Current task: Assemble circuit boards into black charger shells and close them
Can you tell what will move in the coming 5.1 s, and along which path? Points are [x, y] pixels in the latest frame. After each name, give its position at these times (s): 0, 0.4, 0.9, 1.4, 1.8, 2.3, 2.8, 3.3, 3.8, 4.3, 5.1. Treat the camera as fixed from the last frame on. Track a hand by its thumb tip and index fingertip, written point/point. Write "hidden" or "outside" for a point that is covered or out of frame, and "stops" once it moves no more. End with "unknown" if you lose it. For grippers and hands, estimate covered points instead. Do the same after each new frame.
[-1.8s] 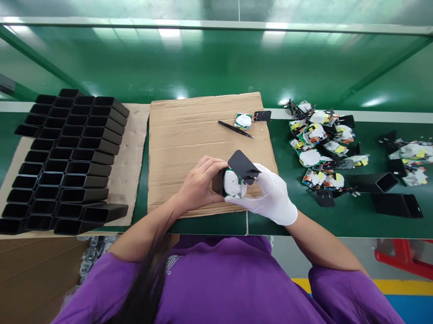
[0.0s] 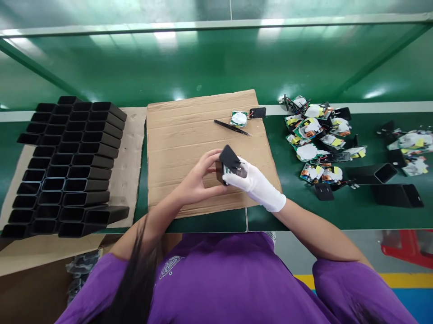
black charger shell: [223, 173] [223, 170] [223, 169] [219, 168] [219, 164] [219, 166] [194, 150] [193, 157] [190, 159] [186, 164] [195, 169]
circuit board with black plug cap: [230, 168] [223, 164] [226, 169] [221, 169] [220, 164] [219, 163] hidden hidden hidden hidden hidden
left hand: [229, 187]/[230, 157] [223, 164]/[229, 156] [226, 174]/[229, 153] [221, 174]/[225, 155] [220, 164]/[223, 150] [229, 176]/[223, 144] [170, 136]/[211, 151] [167, 137]/[210, 161] [167, 138]/[207, 162] [159, 142]/[204, 170] [165, 148]/[216, 162]
right hand: [221, 176]/[217, 157] [220, 172]/[215, 154] [218, 179]/[216, 149] [218, 178]/[215, 149] [215, 176]/[216, 145] [217, 175]/[219, 144] [229, 161]/[221, 156] [225, 165]/[217, 167] [223, 169]/[215, 171] [221, 173]/[213, 173] [221, 175]/[214, 176]

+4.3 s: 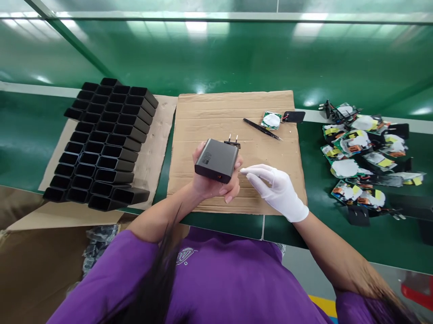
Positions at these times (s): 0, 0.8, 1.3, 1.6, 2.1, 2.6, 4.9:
black charger shell: [217, 160] [224, 166] [242, 166] [246, 170] [251, 170] [252, 170] [171, 66]
circuit board with black plug cap: hidden hidden [228, 154] [246, 169] [257, 170] [257, 169] [165, 53]
left hand: [195, 134]/[234, 169] [199, 140]/[245, 163] [239, 169]/[247, 157] [254, 178]/[245, 149] [250, 180]/[257, 156] [252, 179]/[257, 156] [239, 162]/[243, 141]
right hand: [248, 175]/[238, 173] [246, 176]/[238, 177] [253, 171]/[241, 167] [257, 172]/[248, 152] [245, 175]/[245, 149] [246, 174]/[244, 149] unknown

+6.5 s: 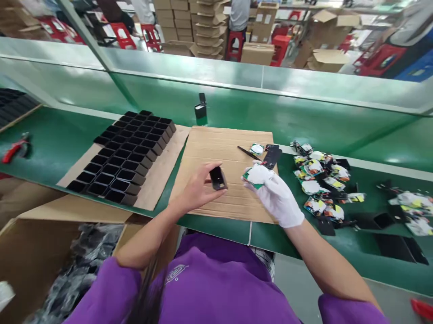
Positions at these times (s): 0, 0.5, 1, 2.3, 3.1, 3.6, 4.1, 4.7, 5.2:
black charger shell: [218, 178] [235, 174] [236, 178] [234, 186] stops
circuit board with black plug cap: [258, 175] [260, 173] [255, 180] [248, 183] stops
left hand: [222, 188]/[221, 163] [240, 185]/[239, 164] [240, 186]/[242, 166] [243, 195]/[245, 174] [238, 193]/[244, 176] [239, 191]/[244, 176] [240, 193]/[245, 176] [239, 191]/[245, 175] [240, 195]/[245, 176]
right hand: [264, 178]/[256, 162] [253, 182]/[260, 162] [247, 192]/[255, 168] [239, 195]/[248, 174] stops

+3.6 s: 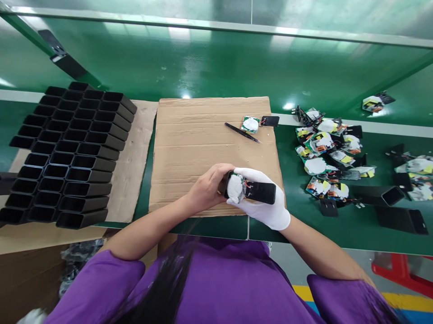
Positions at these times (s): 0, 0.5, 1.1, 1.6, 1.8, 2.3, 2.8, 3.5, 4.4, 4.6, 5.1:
circuit board with black plug cap: [237, 187] [236, 189] [236, 188] [237, 186] [237, 186] [236, 192] [243, 196] [238, 194] [238, 192] [241, 189] [238, 188]
right hand: [228, 198]/[234, 172] [228, 199]/[234, 173] [229, 198]/[233, 173] [229, 195]/[237, 170] [229, 196]/[235, 171] [228, 204]/[230, 178] [232, 208]/[246, 181] [230, 208]/[242, 180] [229, 205]/[239, 177] [229, 204]/[239, 175] [228, 201]/[237, 172]

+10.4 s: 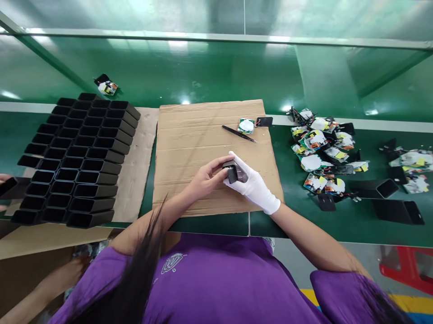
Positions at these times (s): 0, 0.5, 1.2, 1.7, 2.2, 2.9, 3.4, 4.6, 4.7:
black charger shell: [230, 173] [229, 172] [202, 154] [201, 161] [220, 170] [221, 177] [222, 181] [232, 184] [234, 184]
circuit board with black plug cap: [232, 174] [231, 172] hidden hidden [223, 170] [231, 178] [231, 183] [239, 182] [242, 181]
left hand: [229, 171]/[235, 158] [229, 170]/[233, 159] [183, 138]/[218, 153] [182, 139]/[215, 160] [231, 183]/[223, 158] [236, 189]/[230, 165] [237, 201]/[229, 171] [244, 202]/[241, 173] [243, 200]/[244, 174]
right hand: [224, 177]/[226, 151] [224, 177]/[224, 154] [243, 160]/[235, 158] [235, 161]/[247, 180] [241, 163]/[235, 160] [235, 174]/[227, 171] [239, 178]/[226, 179] [241, 189]/[235, 179] [241, 190]/[237, 180]

